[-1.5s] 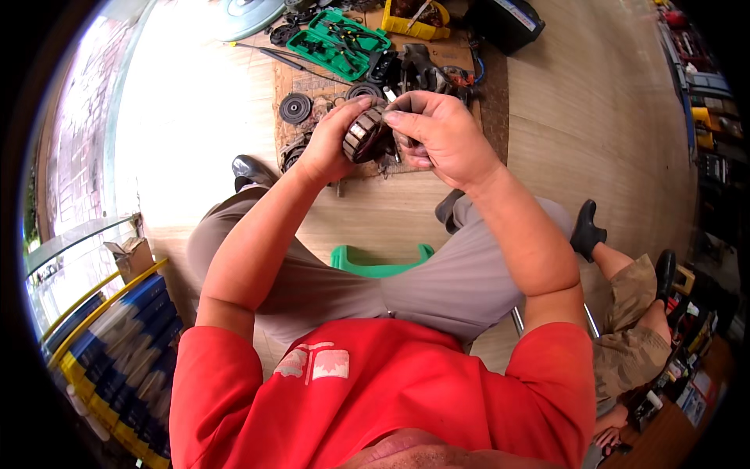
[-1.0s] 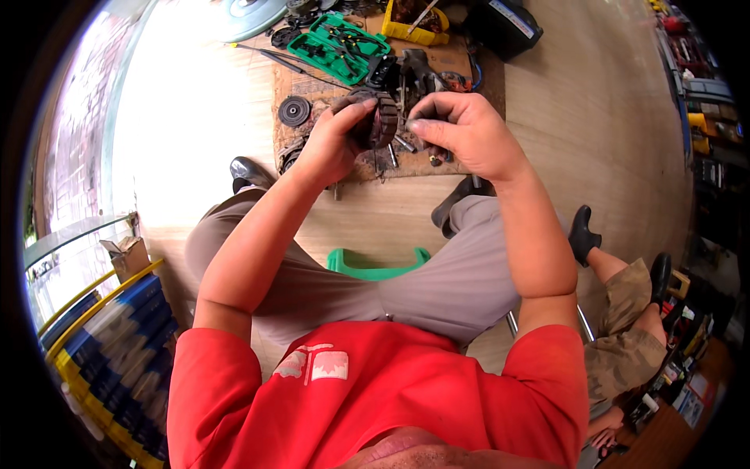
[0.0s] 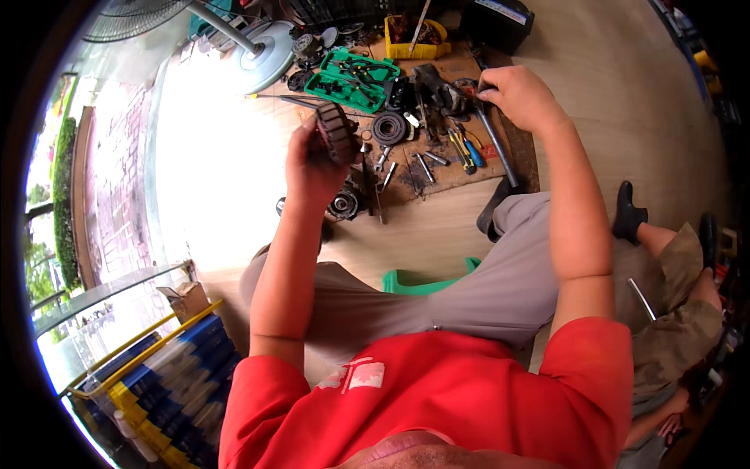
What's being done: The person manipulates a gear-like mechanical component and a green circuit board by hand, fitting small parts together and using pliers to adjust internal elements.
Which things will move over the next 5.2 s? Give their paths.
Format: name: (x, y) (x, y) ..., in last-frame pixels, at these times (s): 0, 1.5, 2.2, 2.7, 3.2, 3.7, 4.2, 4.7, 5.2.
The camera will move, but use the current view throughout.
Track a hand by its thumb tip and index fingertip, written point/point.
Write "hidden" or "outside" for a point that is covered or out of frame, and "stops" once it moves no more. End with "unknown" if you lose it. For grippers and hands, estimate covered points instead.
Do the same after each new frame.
motor rotor with copper windings: (335, 134) (333, 129) (330, 125) (324, 123) (307, 123) (347, 133) (379, 143) (368, 133) (318, 113)
left hand: (305, 123)/(337, 111) (308, 112)/(322, 112) (306, 107)/(317, 111) (301, 108)/(314, 111) (283, 108)/(297, 112) (334, 121)/(335, 109) (380, 148)/(376, 116) (380, 134)/(357, 113) (303, 110)/(313, 105)
right hand: (486, 95)/(488, 86) (429, 103)/(429, 96) (444, 89)/(450, 85) (457, 93)/(464, 87) (461, 90)/(468, 87) (438, 83)/(433, 58) (413, 129)/(398, 117) (425, 127)/(422, 121) (424, 122)/(426, 115)

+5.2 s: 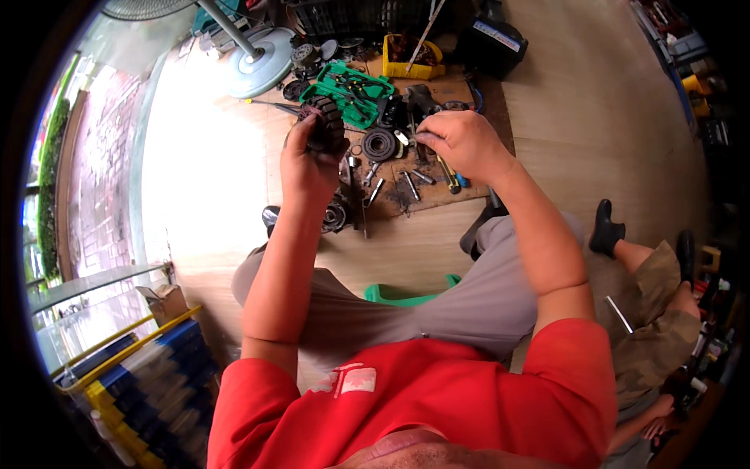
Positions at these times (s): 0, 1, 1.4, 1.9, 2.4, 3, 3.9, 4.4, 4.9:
motor rotor with copper windings: (323, 123) (343, 139) (355, 145) (297, 129) (271, 128) (348, 143) (329, 135) (299, 122) (334, 134)
left hand: (310, 119)/(319, 115) (343, 142)/(348, 120) (356, 143)/(365, 127) (280, 123)/(289, 117) (251, 129)/(267, 119) (356, 155)/(349, 117) (322, 129)/(328, 125) (286, 123)/(297, 115) (337, 136)/(331, 116)
right hand: (422, 141)/(425, 135) (397, 156)/(389, 118) (387, 141)/(381, 136) (412, 130)/(416, 124) (445, 103)/(448, 100) (387, 161)/(377, 114) (406, 168)/(405, 162) (416, 139)/(416, 126) (399, 214)/(372, 162)

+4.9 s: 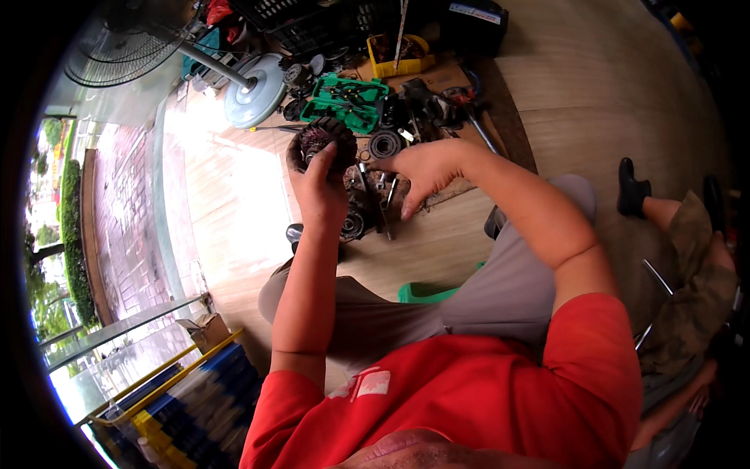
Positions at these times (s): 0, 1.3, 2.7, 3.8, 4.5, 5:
motor rotor with copper windings: (325, 145) (291, 146) stops
left hand: (327, 147)/(319, 129) (272, 146)/(284, 137) (276, 149)/(283, 143) (279, 148)/(286, 143) (282, 143)/(287, 139) (286, 143)/(290, 137)
right hand: (404, 210)/(371, 164) (389, 130)/(389, 127) (391, 144)/(388, 137) (388, 158)/(385, 151) (389, 153)/(381, 148) (392, 153)/(387, 149)

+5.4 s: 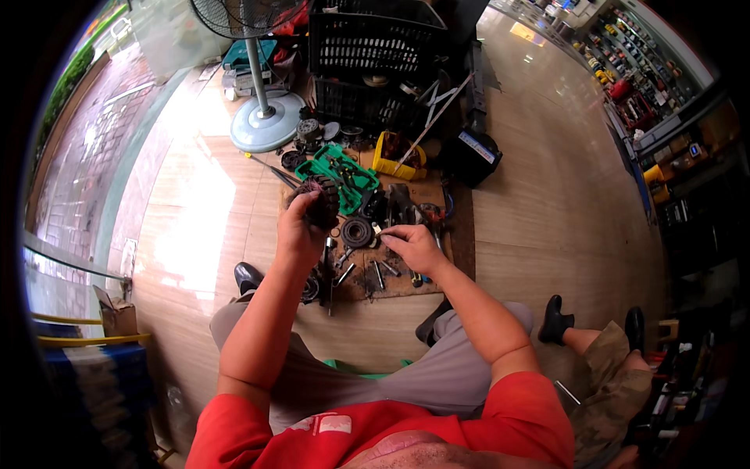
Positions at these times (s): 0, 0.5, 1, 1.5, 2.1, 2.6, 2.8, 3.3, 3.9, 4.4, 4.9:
motor rotor with copper windings: (318, 202) (322, 202) (322, 205) (326, 204) (343, 213) (368, 232) (360, 229) (322, 199) (344, 219) (364, 220) (348, 209)
left hand: (311, 193)/(317, 188) (317, 195)/(321, 189) (317, 196)/(322, 189) (322, 197)/(327, 189) (341, 211)/(339, 193) (374, 245)/(362, 209) (369, 237)/(354, 207) (306, 191)/(317, 189) (351, 221)/(337, 199) (378, 230)/(359, 207) (352, 208)/(341, 193)
right hand: (385, 240)/(381, 237) (387, 241)/(382, 236) (387, 239)/(382, 234) (390, 239)/(382, 234) (384, 255)/(378, 223) (395, 229)/(388, 222) (402, 232)/(398, 228) (404, 227)/(404, 224) (387, 248)/(382, 220) (387, 227)/(381, 221) (403, 217)/(402, 218)

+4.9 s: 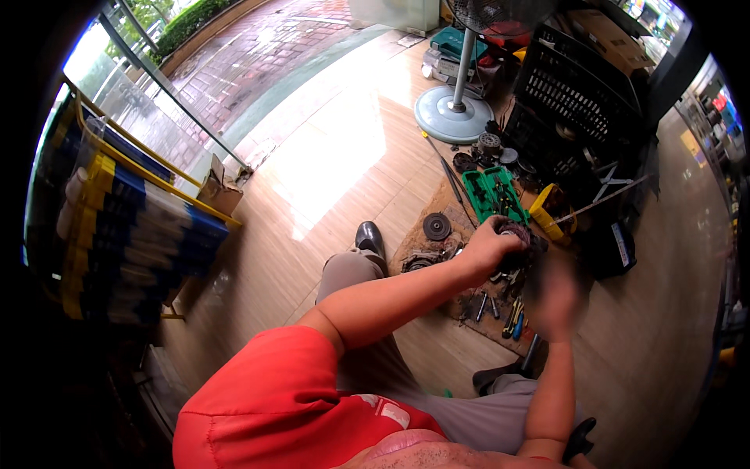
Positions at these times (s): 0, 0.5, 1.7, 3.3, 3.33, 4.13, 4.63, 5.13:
motor rotor with copper windings: (514, 240) (506, 224) (529, 276) (519, 258) (519, 259) (511, 267) (503, 222) (514, 249)
left hand: (522, 242)/(513, 221) (510, 219)/(499, 201) (529, 292)/(528, 256) (526, 254)/(522, 240) (527, 255)/(524, 240) (523, 270)/(516, 250) (498, 206)/(503, 213) (513, 245)/(525, 240)
right hand: (550, 274)/(547, 274) (565, 276)/(565, 273) (544, 290)/(543, 283) (527, 297)/(532, 278) (525, 296)/(531, 277) (546, 298)/(544, 295) (559, 283)/(560, 280) (506, 324)/(516, 277)

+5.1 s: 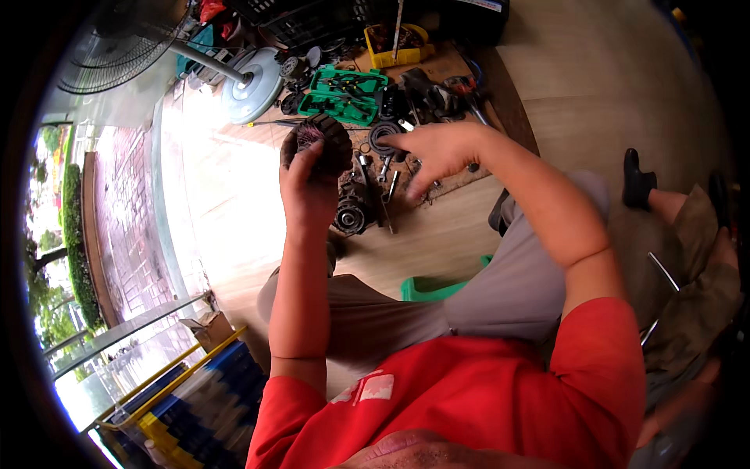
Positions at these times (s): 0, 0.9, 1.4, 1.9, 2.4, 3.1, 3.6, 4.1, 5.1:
motor rotor with copper windings: (322, 145) (239, 157) (219, 173) (333, 147) (353, 151) (294, 143) (337, 146) (362, 147) (307, 145)
left hand: (313, 146)/(323, 126) (213, 158)/(223, 139) (197, 176)/(204, 160) (323, 145)/(338, 127) (360, 154)/(349, 131) (276, 137)/(283, 137) (349, 146)/(329, 124) (376, 156)/(345, 128) (292, 135)/(301, 128)
right hand: (413, 192)/(377, 146) (427, 75)/(429, 70) (482, 87)/(476, 81) (385, 147)/(359, 96) (391, 129)/(381, 122) (419, 100)/(424, 96) (422, 142)/(390, 99) (386, 131)/(375, 127) (407, 118)/(418, 115)

